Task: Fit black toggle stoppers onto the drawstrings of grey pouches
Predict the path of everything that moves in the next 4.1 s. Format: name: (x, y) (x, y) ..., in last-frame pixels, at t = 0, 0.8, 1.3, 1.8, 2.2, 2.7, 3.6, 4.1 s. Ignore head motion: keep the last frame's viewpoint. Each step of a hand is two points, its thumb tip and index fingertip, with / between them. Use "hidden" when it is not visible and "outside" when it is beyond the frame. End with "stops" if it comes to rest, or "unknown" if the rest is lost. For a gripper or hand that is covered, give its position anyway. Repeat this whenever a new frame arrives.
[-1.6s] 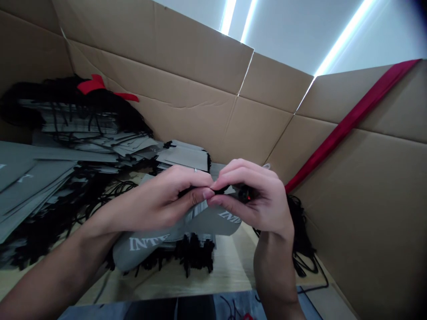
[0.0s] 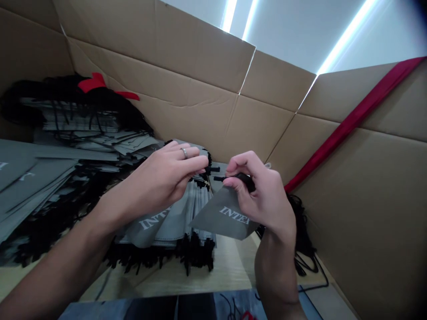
grey INTEX drawstring pouch: (155, 222) (162, 234) (159, 239) (161, 235) (158, 235) (169, 223) (178, 212) (201, 182)
grey INTEX drawstring pouch: (223, 215) (212, 212) (209, 218) (205, 246) (202, 250) (237, 233) (231, 232) (241, 212)
left hand: (191, 168)/(195, 182) (210, 178)/(213, 185) (212, 184)/(215, 190) (206, 184)/(222, 199) (206, 180)/(209, 193) (207, 172)/(212, 172) (210, 174)/(216, 167) (200, 172)/(201, 170)
right hand: (220, 181)/(228, 175) (207, 183)/(219, 180) (208, 190)/(212, 189) (223, 194)/(231, 188) (225, 182)/(229, 183) (266, 154)/(252, 182) (203, 198)/(214, 173) (234, 170)/(237, 175)

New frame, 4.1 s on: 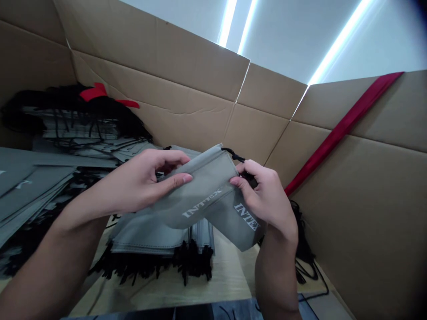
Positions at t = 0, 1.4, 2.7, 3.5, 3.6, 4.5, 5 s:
grey INTEX drawstring pouch: (199, 188) (211, 179) (153, 208) (146, 210) stops
grey INTEX drawstring pouch: (239, 218) (240, 207) (244, 221) (235, 222) (239, 233) stops
stack of grey pouches with black cord ends: (167, 236) (167, 236) (167, 236) (167, 236) (167, 236) (181, 242) (180, 243)
left hand: (198, 179)/(199, 177) (181, 134)/(202, 163) (183, 215)/(186, 214) (186, 200)/(179, 200) (188, 203)/(181, 200) (185, 205)/(180, 205) (180, 207)/(179, 192)
right hand: (232, 176)/(234, 181) (251, 157)/(250, 157) (246, 163)/(247, 168) (212, 185)/(215, 184) (205, 186)/(208, 184) (194, 206)/(187, 209) (196, 205)/(190, 207)

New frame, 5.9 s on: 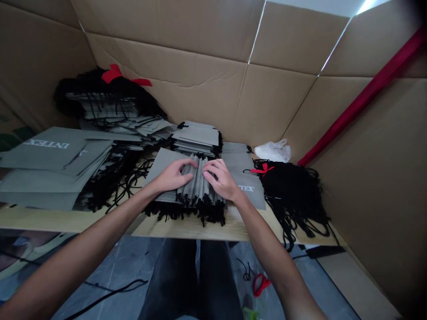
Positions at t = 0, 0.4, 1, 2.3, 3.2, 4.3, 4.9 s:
left hand: (191, 176)/(198, 167) (194, 178)/(192, 168) (195, 174)/(196, 176) (196, 179)/(195, 172) (204, 180)/(195, 175) (200, 178)/(196, 171) (194, 174)/(200, 170)

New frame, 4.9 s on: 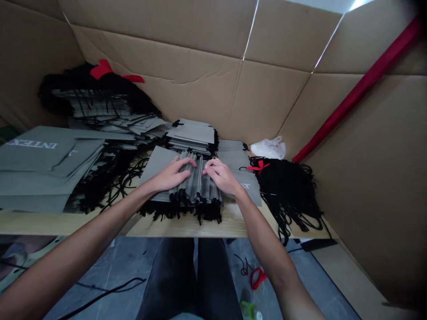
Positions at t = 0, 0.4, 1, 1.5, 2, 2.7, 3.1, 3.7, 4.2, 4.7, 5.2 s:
grey INTEX drawstring pouch: (160, 164) (160, 164) (160, 164) (160, 164) (160, 164) (160, 164) (170, 171) (173, 174) (175, 173) (175, 173) (178, 172)
left hand: (189, 173)/(196, 168) (200, 176)/(192, 170) (191, 178)/(194, 172) (191, 177)/(193, 173) (200, 176)/(192, 171) (197, 172)/(191, 147) (179, 161)/(174, 154) (172, 168)/(167, 154) (173, 164)/(170, 152) (176, 165)/(174, 156) (181, 175)/(180, 161)
right hand: (205, 167)/(201, 178) (203, 170)/(195, 177) (210, 162)/(205, 170) (204, 174)/(205, 171) (203, 176)/(194, 175) (207, 165)/(206, 159) (206, 162)/(209, 152) (208, 160)/(215, 150) (202, 160)/(211, 147) (196, 170)/(191, 170) (202, 172)/(199, 169)

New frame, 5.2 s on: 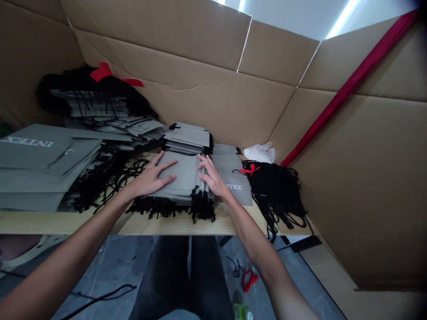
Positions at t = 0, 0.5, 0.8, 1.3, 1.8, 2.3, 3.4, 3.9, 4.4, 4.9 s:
single black cord: hidden hidden hidden (270, 194) (273, 145) (176, 76) (189, 157) (199, 154) (204, 132) (207, 118)
small bunch of black cords: (123, 178) (123, 178) (123, 178) (123, 178) (123, 178) (123, 178) (135, 173) (124, 178) (139, 162) (167, 133)
left hand: (178, 176)/(176, 162) (179, 180)/(180, 166) (177, 176)/(177, 165) (164, 194)/(170, 169) (164, 200)/(170, 191) (192, 184)/(187, 158) (152, 172)/(150, 166) (146, 159)/(143, 156) unknown
right hand: (197, 173)/(195, 170) (204, 175)/(194, 173) (202, 172)/(192, 170) (253, 173)/(256, 170) (279, 135)/(277, 135) (179, 43)/(199, 72) (194, 129)/(197, 131) (203, 128)/(213, 125) unknown

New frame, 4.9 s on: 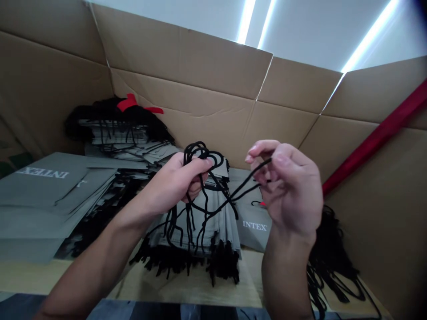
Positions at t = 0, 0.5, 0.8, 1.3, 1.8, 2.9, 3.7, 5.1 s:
single black cord: (257, 171) (311, 173) (255, 183) (291, 172) (316, 176) (321, 168) (237, 174) hidden
small bunch of black cords: (195, 178) (185, 167) (198, 177) (206, 186) (202, 186) (190, 186) (206, 178) (188, 183)
left hand: (215, 159)/(201, 178) (209, 149)/(187, 176) (220, 165)/(200, 188) (222, 182)/(194, 192) (216, 180)/(190, 186) (195, 180)/(181, 187) (213, 180)/(193, 188) (196, 174)/(189, 183)
right hand: (269, 152)/(271, 179) (312, 140)/(331, 138) (233, 160)/(233, 158) (304, 133)/(287, 147) (338, 138)/(335, 156) (367, 137)/(341, 160) (225, 156)/(225, 160) unknown

